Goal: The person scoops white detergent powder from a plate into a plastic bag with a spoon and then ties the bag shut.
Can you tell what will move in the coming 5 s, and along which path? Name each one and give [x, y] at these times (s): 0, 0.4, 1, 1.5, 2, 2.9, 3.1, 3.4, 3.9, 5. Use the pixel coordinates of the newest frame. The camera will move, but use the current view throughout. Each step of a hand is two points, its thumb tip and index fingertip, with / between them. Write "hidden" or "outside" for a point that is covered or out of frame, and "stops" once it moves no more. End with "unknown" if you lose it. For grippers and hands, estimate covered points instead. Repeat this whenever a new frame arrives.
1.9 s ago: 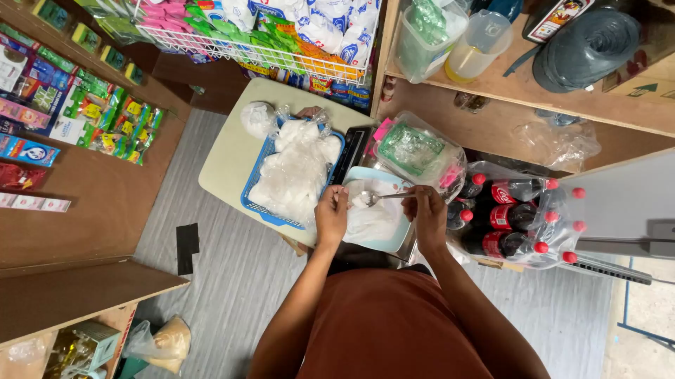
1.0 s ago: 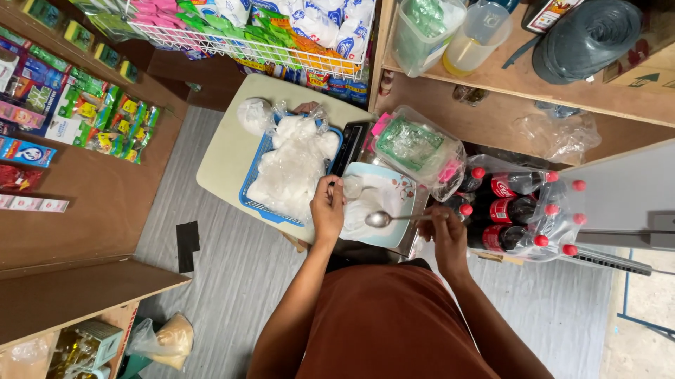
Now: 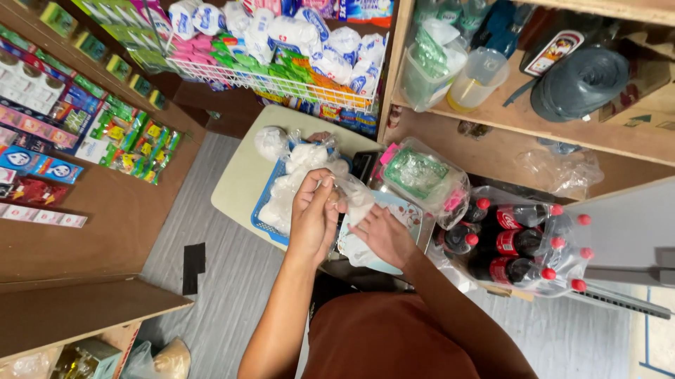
metal spoon: hidden hidden hidden hidden hidden [394, 243] [402, 235] [404, 236] [405, 239] [427, 214]
small clear plastic bag: [353, 198] [348, 199] [347, 198] [358, 196] [373, 203] [365, 219] [366, 217] [371, 217] [366, 219] [371, 214]
white bag of powder: [359, 245] [359, 245] [359, 245] [359, 245] [359, 245] [377, 242] [381, 238] [384, 239] [378, 240] [370, 249]
left hand: [327, 178]/[331, 177] [292, 177]/[296, 178] [311, 175]/[316, 175] [348, 177]/[350, 179] [369, 191]/[367, 188] [362, 227]/[360, 223] [368, 221]/[367, 218] [375, 220]/[371, 211] [367, 221]/[366, 217] [381, 207]/[364, 202]
right hand: [387, 208]/[358, 198] [373, 209]/[371, 189] [384, 204]/[367, 205] [408, 221]/[403, 220] [383, 196]/[383, 196] [404, 248]/[406, 244] [409, 244]/[411, 238] [415, 236]/[413, 235] [427, 237]/[423, 236] [458, 213]/[452, 214]

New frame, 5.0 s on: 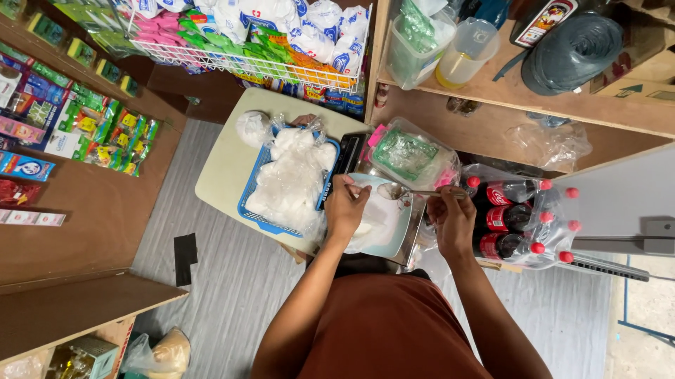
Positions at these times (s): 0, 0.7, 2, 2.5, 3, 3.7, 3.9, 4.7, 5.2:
metal spoon: [416, 192] [398, 187] [384, 201] [371, 227] [362, 230] [364, 236] [367, 237] [365, 211] [355, 202]
small clear plastic bag: [359, 195] [362, 194] [248, 129] [265, 137] [318, 149] [338, 179] stops
left hand: [368, 187]/[351, 183] [365, 198]/[357, 190] [237, 134]/[233, 126] [252, 131]/[252, 123] [310, 139]/[313, 136] [332, 166]/[334, 165] [336, 170]/[338, 167] [334, 180]/[339, 172] [336, 179]/[337, 172]
right hand: [448, 189]/[442, 191] [416, 180]/[411, 182] [416, 203]/[408, 201] [394, 234]/[385, 235] [366, 236]/[363, 236] [373, 240]/[367, 239] [383, 247]/[374, 244] [387, 226]/[376, 223] [357, 219]/[357, 216]

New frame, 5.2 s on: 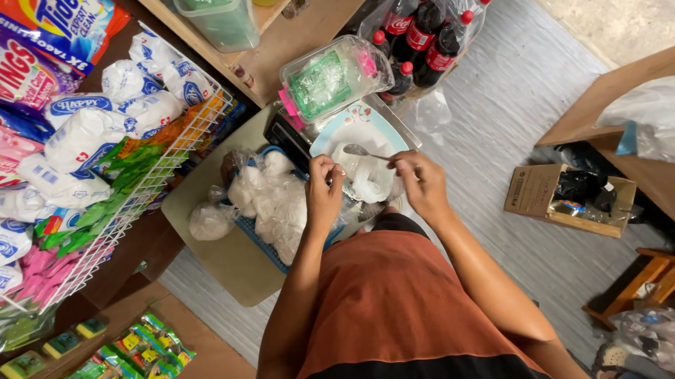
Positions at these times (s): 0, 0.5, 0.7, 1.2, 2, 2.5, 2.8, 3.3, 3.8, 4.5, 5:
metal spoon: [380, 157] [403, 161] [401, 162] [419, 168] [364, 167] [403, 170] [394, 162] [388, 157] [379, 162] [385, 155] [392, 155]
small clear plastic bag: [342, 163] [348, 158] [349, 156] [349, 157] [344, 170] [336, 167] [268, 174] [242, 213] hidden hidden hidden
white bag of powder: [369, 177] [369, 177] [369, 177] [369, 177] [369, 177] [369, 177] [369, 177] [369, 177] [369, 177] [364, 160] [364, 157]
left hand: [340, 167]/[332, 163] [350, 166]/[341, 161] [346, 161]/[341, 165] [342, 160]/[339, 162] [337, 162]/[334, 164] [323, 158]/[324, 161] [245, 176]/[251, 176] [227, 216]/[231, 216] [327, 179]/[313, 175] [347, 145]/[345, 142] [362, 136]/[350, 126]
right hand: [400, 161]/[394, 161] [414, 164]/[410, 166] [410, 162]/[405, 164] [449, 162]/[438, 167] [374, 172]/[373, 173] [428, 158]/[421, 164] [404, 151]/[400, 157] [394, 144]/[391, 154] [386, 158]/[383, 161] [390, 150]/[390, 152] [399, 150]/[398, 148]

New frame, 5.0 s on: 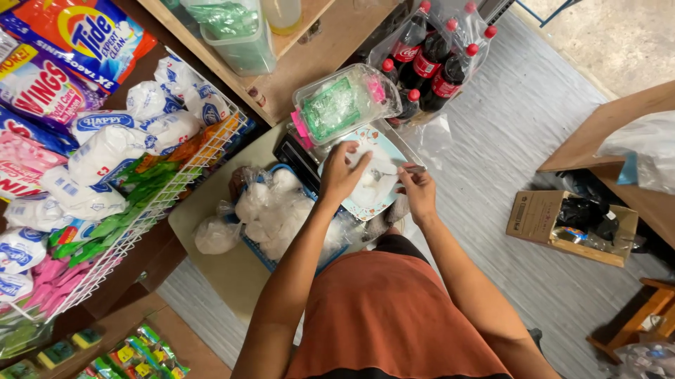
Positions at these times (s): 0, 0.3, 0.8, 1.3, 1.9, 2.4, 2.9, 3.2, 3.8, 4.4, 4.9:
small clear plastic bag: [337, 105] [337, 97] [338, 91] [335, 98] [363, 166] [354, 171] [354, 163] [368, 178] [366, 182] [374, 170] [379, 168]
left hand: [367, 155]/[354, 145] [350, 116]/[345, 107] [352, 105]/[345, 98] [323, 105]/[319, 98] [357, 170]/[348, 168] [335, 161]/[340, 160] [339, 164]/[338, 167] [361, 174]/[351, 179] [366, 182]/[360, 176] [371, 181]/[381, 157] [375, 177]/[385, 169]
right hand: [402, 169]/[402, 167] [412, 172]/[419, 164] [416, 172]/[413, 170] [411, 175]/[418, 168] [372, 175]/[373, 167] [380, 172]/[378, 157] [398, 173]/[403, 159] [382, 175]/[378, 174] [375, 184]/[376, 178] [377, 187]/[381, 181] [401, 162]/[397, 151]

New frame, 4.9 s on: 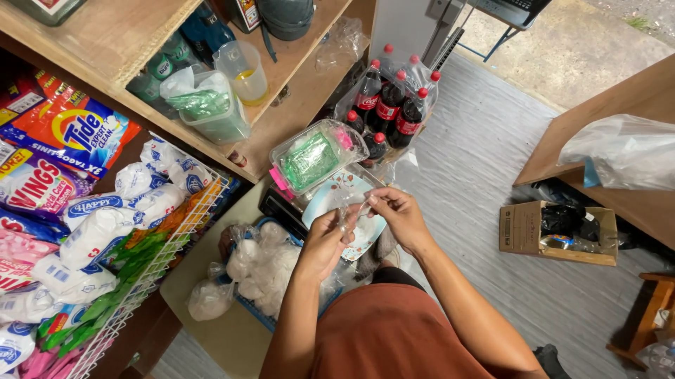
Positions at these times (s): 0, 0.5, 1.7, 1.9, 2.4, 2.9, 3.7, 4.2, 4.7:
metal spoon: [371, 213] [371, 213] [371, 213] [371, 213] [371, 213] [371, 213] [371, 213] [384, 207] [374, 207]
small clear plastic bag: [353, 208] [387, 201] [365, 202] [359, 211] [369, 202] [357, 201] [315, 206] [336, 214] [336, 211]
white bag of powder: [354, 226] [354, 226] [354, 226] [354, 226] [354, 226] [354, 226] [354, 226] [356, 215] [355, 211]
left hand: [352, 217]/[360, 208] [373, 210]/[376, 195] [355, 208]/[346, 203] [355, 214]/[348, 205] [369, 214]/[358, 198] [359, 205]/[346, 191] [305, 217]/[310, 216] [347, 226]/[331, 206] [343, 226]/[327, 197]
right hand: [374, 199]/[369, 190] [403, 203]/[405, 184] [380, 209]/[382, 202] [372, 216]/[375, 204] [379, 207]/[383, 199] [372, 208]/[375, 200] [387, 219]/[390, 209] [387, 204]/[395, 202] [382, 206]/[378, 207]

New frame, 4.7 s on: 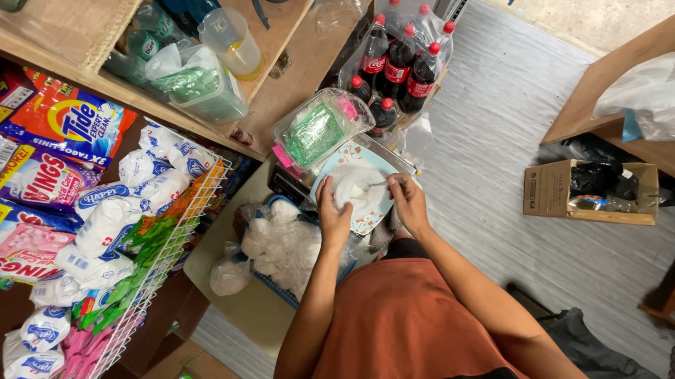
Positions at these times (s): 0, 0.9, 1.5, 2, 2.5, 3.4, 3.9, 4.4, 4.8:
metal spoon: [382, 183] [385, 192] [394, 186] [390, 180] [379, 180] [376, 186] [370, 195] [418, 188] [384, 187]
left hand: [350, 204]/[331, 176] [361, 198]/[342, 165] [344, 190]/[317, 164] [335, 194]/[318, 171] [350, 201]/[334, 178] [361, 200]/[342, 174] [354, 198]/[334, 172] [334, 191]/[322, 174] [340, 196]/[325, 175]
right hand: [391, 181]/[387, 182] [395, 187]/[389, 187] [415, 182]/[409, 182] [415, 173]/[408, 175] [404, 173]/[397, 175] [390, 183]/[386, 183] [388, 204]/[385, 201] [444, 189]/[438, 189] [391, 187]/[389, 184]

